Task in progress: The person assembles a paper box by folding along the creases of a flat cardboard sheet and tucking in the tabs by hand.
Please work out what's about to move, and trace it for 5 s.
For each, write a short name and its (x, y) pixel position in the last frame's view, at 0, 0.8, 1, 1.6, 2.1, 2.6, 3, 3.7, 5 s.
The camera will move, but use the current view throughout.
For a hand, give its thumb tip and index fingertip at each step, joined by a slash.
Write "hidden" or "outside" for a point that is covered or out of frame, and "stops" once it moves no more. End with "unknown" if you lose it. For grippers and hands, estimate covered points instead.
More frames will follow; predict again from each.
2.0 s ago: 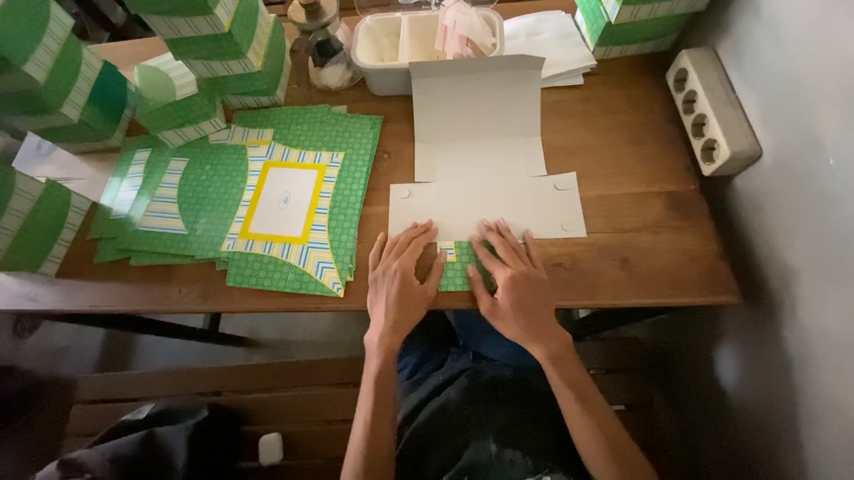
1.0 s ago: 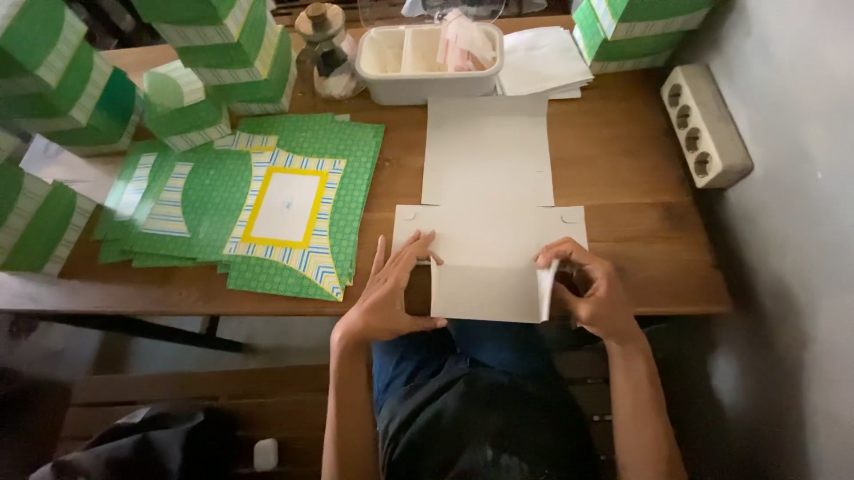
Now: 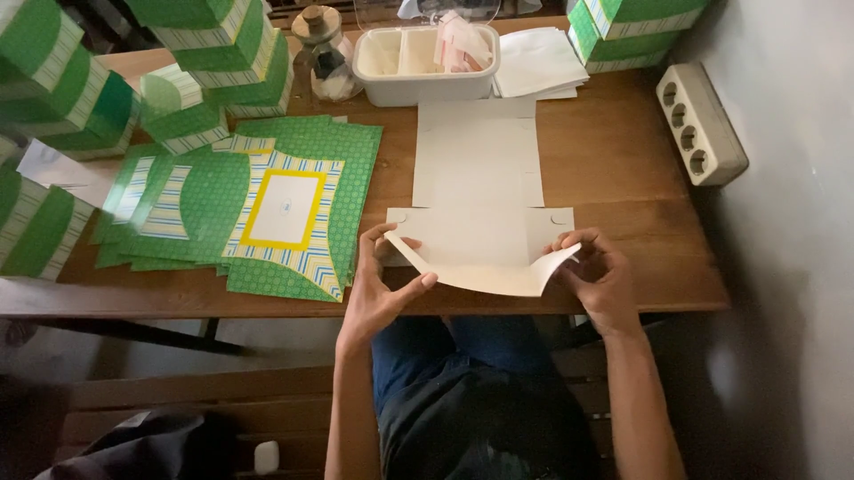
green and white cardboard box sheet: (479, 216) (476, 211) (474, 209) (479, 205) (484, 204) (494, 204) stops
left hand: (436, 282)/(393, 226) (422, 268)/(385, 239) (417, 262)/(388, 241) (406, 250)/(388, 248) (408, 248)/(391, 250) (413, 253)/(393, 239) (415, 252)/(388, 241) (420, 255)/(395, 241) (429, 254)/(415, 232)
right hand: (549, 274)/(562, 250) (546, 258)/(559, 255) (539, 263)/(554, 254) (527, 264)/(541, 231) (554, 256)/(562, 254) (556, 250)/(563, 254) (558, 248)/(567, 251) (572, 251)/(573, 262) (557, 249)/(564, 226)

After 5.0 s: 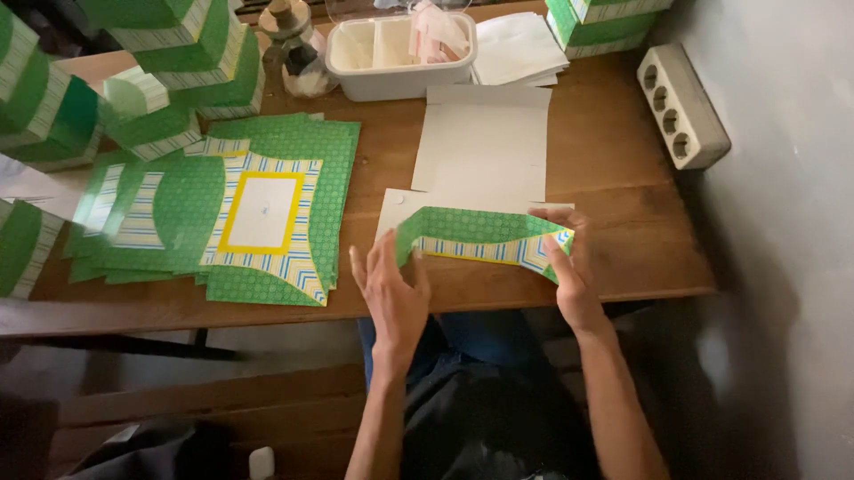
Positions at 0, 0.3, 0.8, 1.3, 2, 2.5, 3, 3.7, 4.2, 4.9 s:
left hand: (415, 250)/(399, 228) (466, 261)/(439, 222) (470, 263)/(447, 227) (491, 282)/(479, 240) (497, 285)/(478, 243) (489, 286)/(474, 243) (492, 286)/(474, 245) (491, 285)/(473, 245) (464, 280)/(457, 239) (455, 300)/(437, 263)
right hand: (543, 239)/(548, 216) (548, 236)/(550, 205) (582, 240)/(563, 212) (495, 274)/(490, 239) (500, 240)/(512, 202) (503, 307)/(512, 258) (505, 263)/(512, 233) (502, 295)/(509, 258) (467, 259)/(466, 226) (463, 271)/(449, 246)

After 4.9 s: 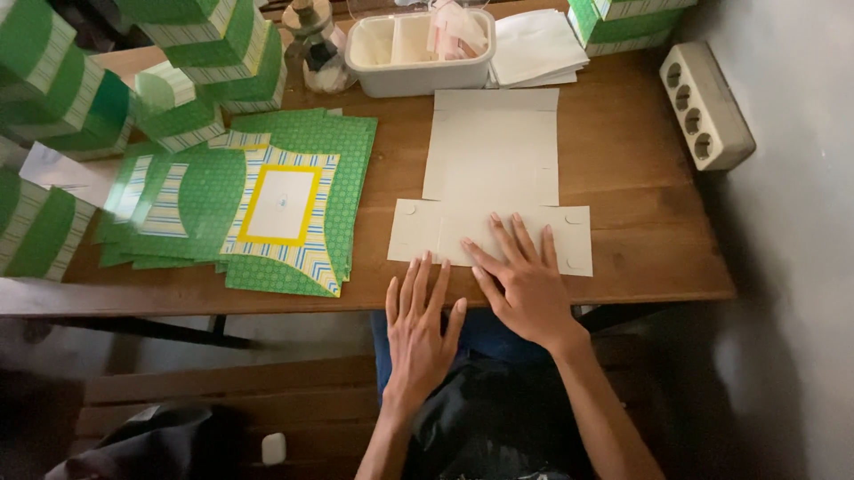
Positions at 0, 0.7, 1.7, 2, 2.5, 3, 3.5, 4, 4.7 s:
left hand: (464, 299)/(448, 263) (454, 238)/(445, 223) (468, 257)/(448, 229) (476, 245)/(451, 217) (470, 303)/(452, 258) (472, 290)/(451, 257) (473, 257)/(447, 229) (469, 261)/(439, 228) (468, 255)/(440, 229)

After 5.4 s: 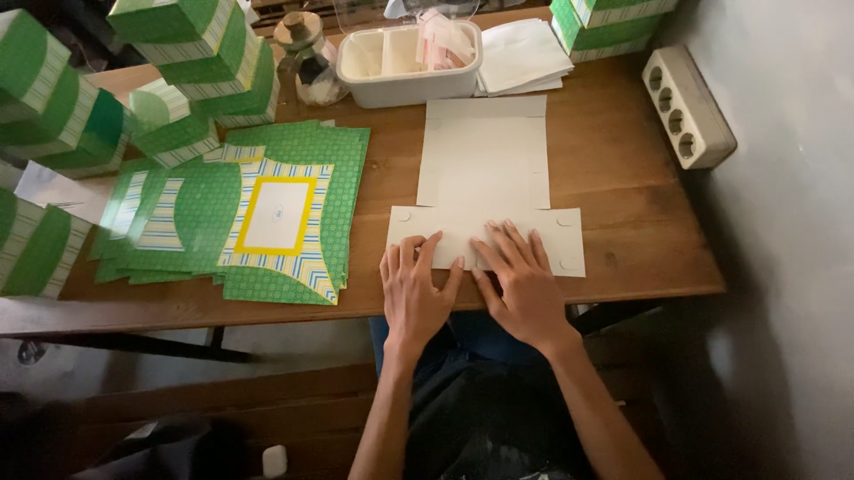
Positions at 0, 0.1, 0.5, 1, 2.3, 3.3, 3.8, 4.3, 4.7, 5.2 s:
green and white cardboard box sheet: (484, 201) (484, 201) (484, 202) (482, 202) (478, 215) (497, 223) (490, 237) (512, 229) (446, 233) (444, 240)
left hand: (461, 259)/(439, 237) (460, 259)/(440, 236) (472, 270)/(435, 232) (447, 265)/(432, 234) (442, 295)/(436, 267) (517, 317)/(517, 308) (517, 334)/(505, 286) (496, 290)/(488, 244) (464, 284)/(459, 254) (412, 258)/(406, 230)
right hand: (473, 272)/(469, 243) (474, 271)/(470, 242) (482, 263)/(477, 234) (575, 248)/(570, 217) (542, 237)/(510, 228) (588, 297)/(569, 288) (623, 261)/(607, 235) (615, 217)/(613, 189) (466, 270)/(463, 234) (465, 277)/(463, 241)

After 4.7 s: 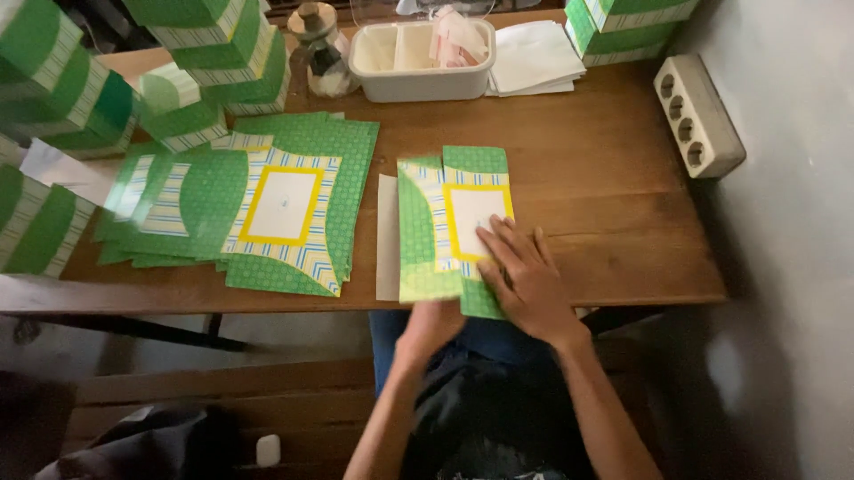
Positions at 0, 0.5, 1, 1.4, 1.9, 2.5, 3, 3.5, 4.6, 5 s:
left hand: (472, 282)/(469, 252) (424, 252)/(419, 224) (484, 268)/(467, 226) (490, 278)/(466, 223) (493, 278)/(466, 227) (492, 279)/(467, 227) (489, 277)/(465, 223) (489, 275)/(461, 225) stops
right hand: (476, 267)/(474, 231) (475, 275)/(474, 238) (498, 272)/(496, 234) (501, 328)/(504, 278) (496, 265)/(494, 229) (500, 220)/(498, 187) (506, 314)/(507, 265) (508, 293)/(503, 257) (496, 263)/(496, 227) (501, 308)/(501, 260)

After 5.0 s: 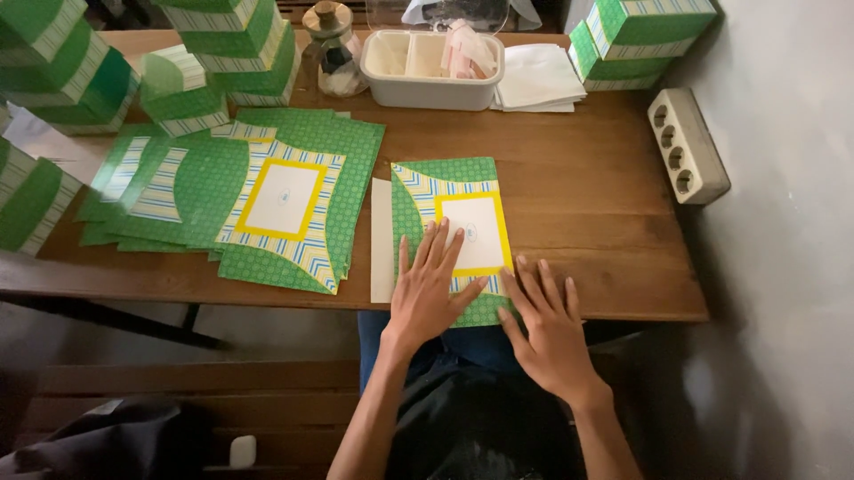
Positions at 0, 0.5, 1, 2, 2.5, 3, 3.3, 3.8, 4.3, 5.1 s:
green and white cardboard box sheet: (448, 240) (449, 238) (449, 238) (443, 244) (446, 247) (451, 248) (451, 247) (452, 245) (461, 244) (504, 246)
left hand: (485, 281)/(461, 228) (487, 280)/(462, 231) (486, 281)/(462, 233) (481, 286)/(458, 238) (435, 276)/(383, 228) (443, 280)/(397, 230) (434, 248)/(396, 213) (434, 194)/(397, 175) (441, 208)/(420, 171) (484, 252)/(522, 240)
right hand: (500, 315)/(502, 268) (488, 268)/(490, 232) (479, 244)/(487, 212) (486, 287)/(494, 250) (484, 264)/(505, 224) (490, 262)/(507, 231) (489, 262)/(507, 230) (490, 261)/(506, 231) (492, 262)/(508, 228) (556, 260)/(550, 235)

